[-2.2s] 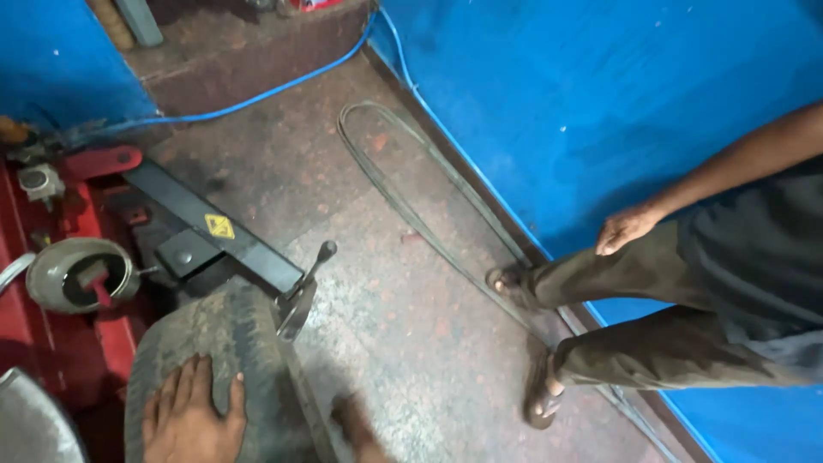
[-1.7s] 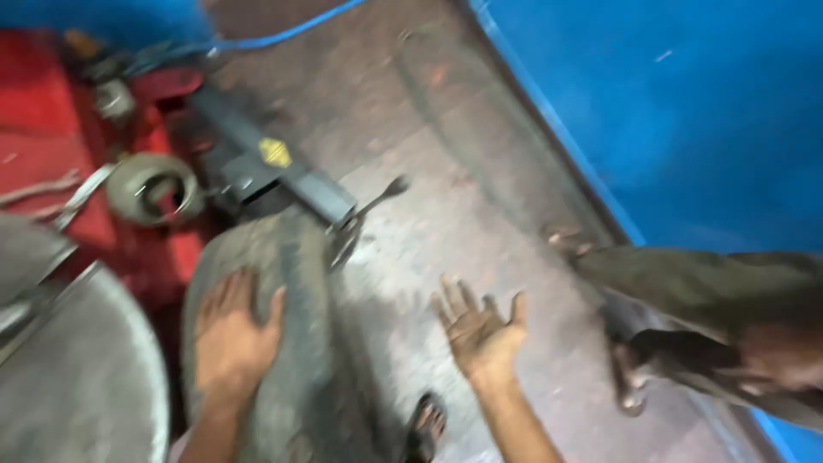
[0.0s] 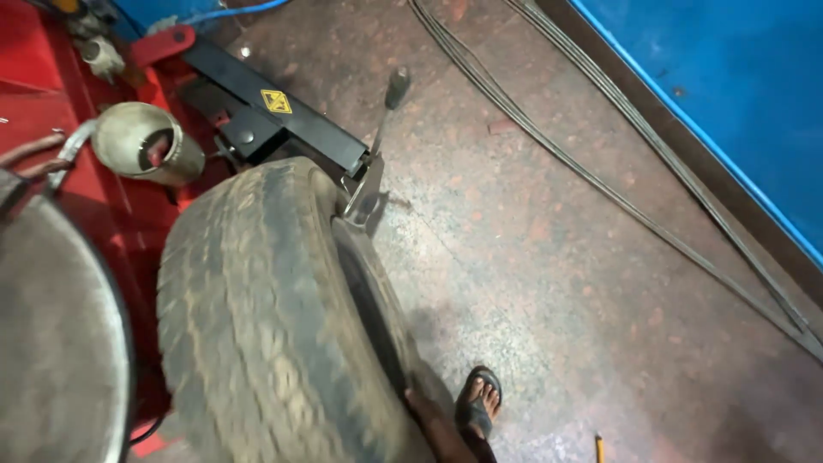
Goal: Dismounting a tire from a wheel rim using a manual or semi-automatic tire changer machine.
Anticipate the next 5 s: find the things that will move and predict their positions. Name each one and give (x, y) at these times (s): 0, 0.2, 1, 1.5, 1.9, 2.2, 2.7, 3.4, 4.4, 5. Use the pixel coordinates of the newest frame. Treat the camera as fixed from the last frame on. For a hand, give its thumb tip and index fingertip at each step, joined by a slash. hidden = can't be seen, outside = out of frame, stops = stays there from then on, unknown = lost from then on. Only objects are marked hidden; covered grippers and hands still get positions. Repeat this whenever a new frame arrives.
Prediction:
worn car tire on rim: (289, 328) (313, 343) (264, 335) (258, 338) (264, 349) (266, 357) (275, 356) (278, 349) (268, 349) (270, 350)
bead breaker arm with blade and lever handle: (350, 157) (350, 157) (342, 146) (340, 163) (339, 166) (341, 169) (345, 169) (347, 168) (328, 174) (324, 179)
right hand: (406, 423)/(407, 400) (422, 380)/(414, 386) outside/(375, 4) (363, 10)/(341, 45) (356, 19)/(329, 56) (356, 26)/(330, 65) (348, 34)/(330, 67) (347, 44)/(329, 74) (325, 58)/(300, 98) (323, 74)/(303, 120)

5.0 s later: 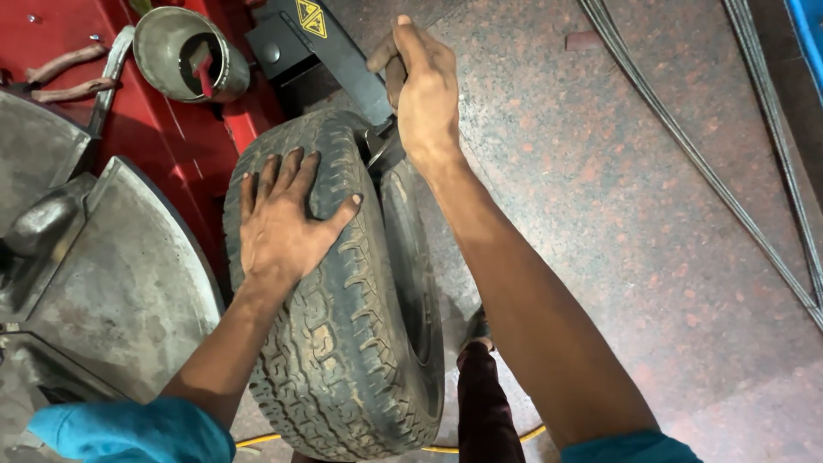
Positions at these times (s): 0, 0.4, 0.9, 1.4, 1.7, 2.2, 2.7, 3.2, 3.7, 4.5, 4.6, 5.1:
worn car tire on rim: (334, 283) (334, 282) (332, 290) (313, 273) (309, 274) (304, 278) (306, 286) (308, 273) (308, 269) (312, 261) stops
bead breaker arm with blade and lever handle: (378, 109) (376, 110) (358, 118) (360, 99) (370, 91) (385, 87) (386, 87) (385, 89) (381, 94) (371, 93) stops
left hand: (356, 203)/(310, 153) (356, 203)/(309, 153) (355, 203)/(310, 152) (356, 217)/(303, 160) (351, 211)/(303, 154) (346, 209)/(298, 157) (340, 178)/(298, 138) (338, 178)/(296, 134) (355, 202)/(296, 145) (350, 203)/(298, 144) stops
right hand: (408, 21)/(380, 70) (407, 30)/(377, 75) (365, 43)/(357, 94) outside/(362, 52) outside/(374, 27) outside/(403, 4) outside outside/(413, 27) outside/(397, 30) outside/(382, 51) outside/(384, 51) outside/(389, 46)

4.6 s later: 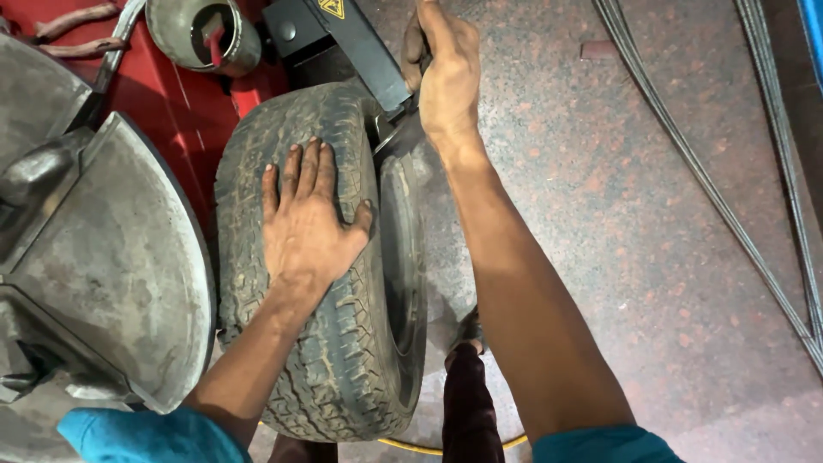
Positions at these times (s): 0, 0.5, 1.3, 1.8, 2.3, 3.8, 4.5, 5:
worn car tire on rim: (320, 264) (320, 263) (324, 263) (325, 268) (320, 273) (335, 262) (386, 290) (373, 293)
bead breaker arm with blade and lever handle: (393, 94) (392, 95) (390, 93) (391, 95) (386, 97) (409, 79) (429, 57) (427, 104)
right hand: outside/(418, 58) outside/(423, 54) outside/(428, 51) outside/(427, 54) outside/(424, 55) (435, 315)/(414, 321) (608, 8)/(588, 1) outside/(468, 1)

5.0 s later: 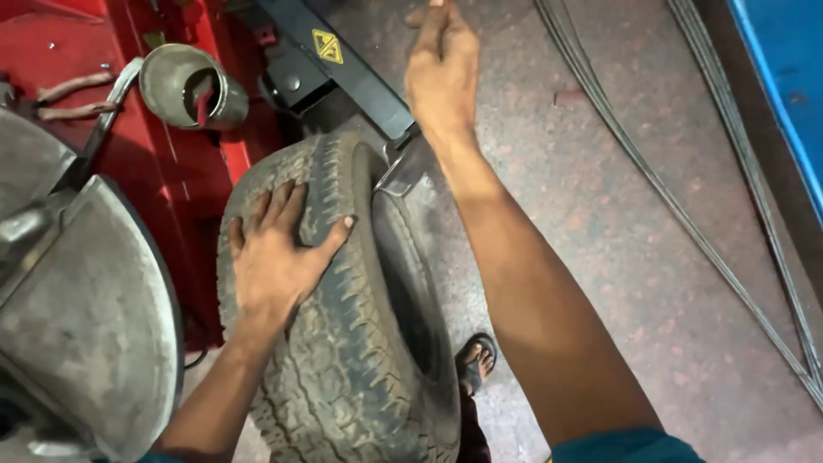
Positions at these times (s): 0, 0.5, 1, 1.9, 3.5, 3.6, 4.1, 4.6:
worn car tire on rim: (338, 302) (336, 303) (334, 300) (329, 300) (326, 287) (334, 295) (369, 295) (360, 261)
bead breaker arm with blade and lever handle: (397, 123) (400, 121) (397, 124) (377, 131) (405, 110) stops
right hand: (445, 0)/(419, 22) (441, 9)/(418, 41) (446, 32)/(420, 63) (418, 70)/(396, 97) (432, 357)/(420, 353) (435, 346)/(425, 345) (553, 122)/(530, 110) outside/(432, 19)

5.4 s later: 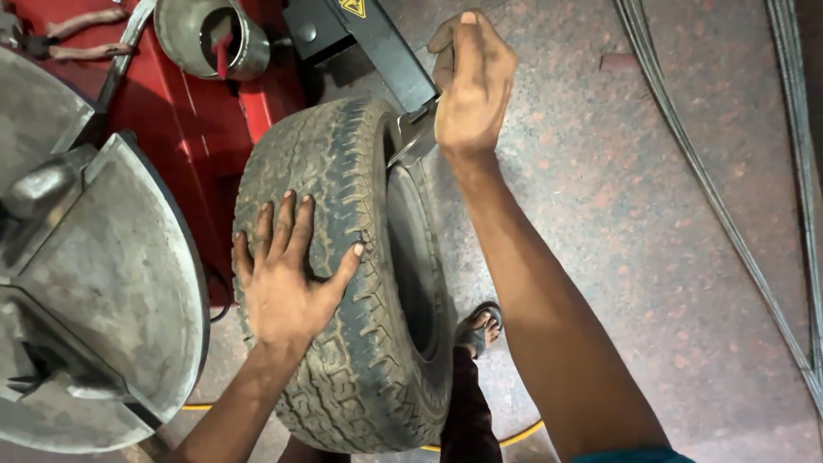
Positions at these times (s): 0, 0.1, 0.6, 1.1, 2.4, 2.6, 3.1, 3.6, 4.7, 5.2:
worn car tire on rim: (345, 275) (344, 276) (346, 279) (341, 293) (326, 269) (347, 311) (362, 320) (364, 306) (364, 286) (363, 290)
bead breaker arm with blade and lever handle: (418, 95) (414, 97) (400, 103) (392, 106) (421, 86) (421, 86) (421, 86) (432, 99) (423, 109) (412, 119)
right hand: (474, 18)/(439, 56) (473, 23)/(438, 60) (454, 49)/(427, 82) (427, 54)/(397, 82) (424, 356)/(425, 343) (427, 347)/(428, 339) (572, 124)/(545, 107) outside/(461, 28) (480, 44)/(449, 75) (465, 65)/(435, 93)

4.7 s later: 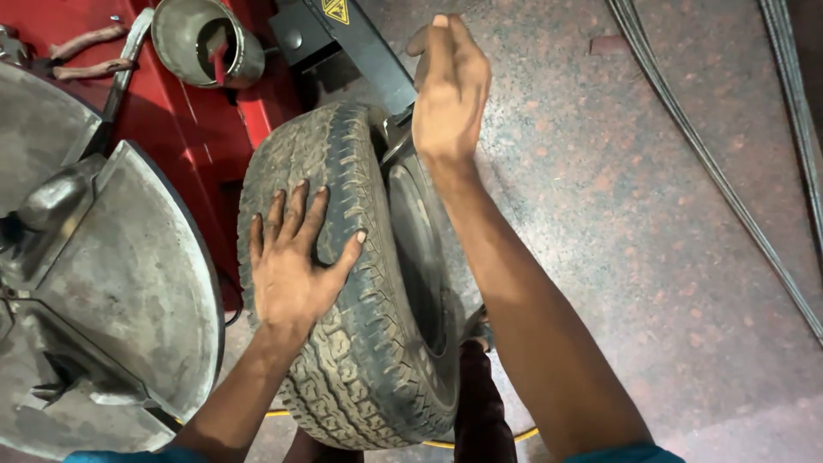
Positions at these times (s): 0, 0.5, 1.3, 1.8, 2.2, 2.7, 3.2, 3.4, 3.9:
worn car tire on rim: (350, 278) (349, 281) (346, 301) (348, 273) (343, 256) (388, 307) (374, 275) (369, 277) (364, 269)
bead breaker arm with blade and lever handle: (401, 99) (389, 108) (425, 131) (425, 131) (425, 131) (425, 131) (428, 86) (424, 100) (429, 104)
left hand: (360, 240)/(321, 188) (360, 239)/(318, 188) (360, 245)/(324, 194) (347, 340)/(295, 302) unknown
right hand: (442, 20)/(416, 56) (429, 43)/(404, 76) (456, 160)/(463, 118) (440, 346)/(435, 332) (448, 341)/(446, 324) (456, 290)/(442, 288) outside/(457, 23) (470, 10)/(457, 60) (479, 31)/(461, 79)

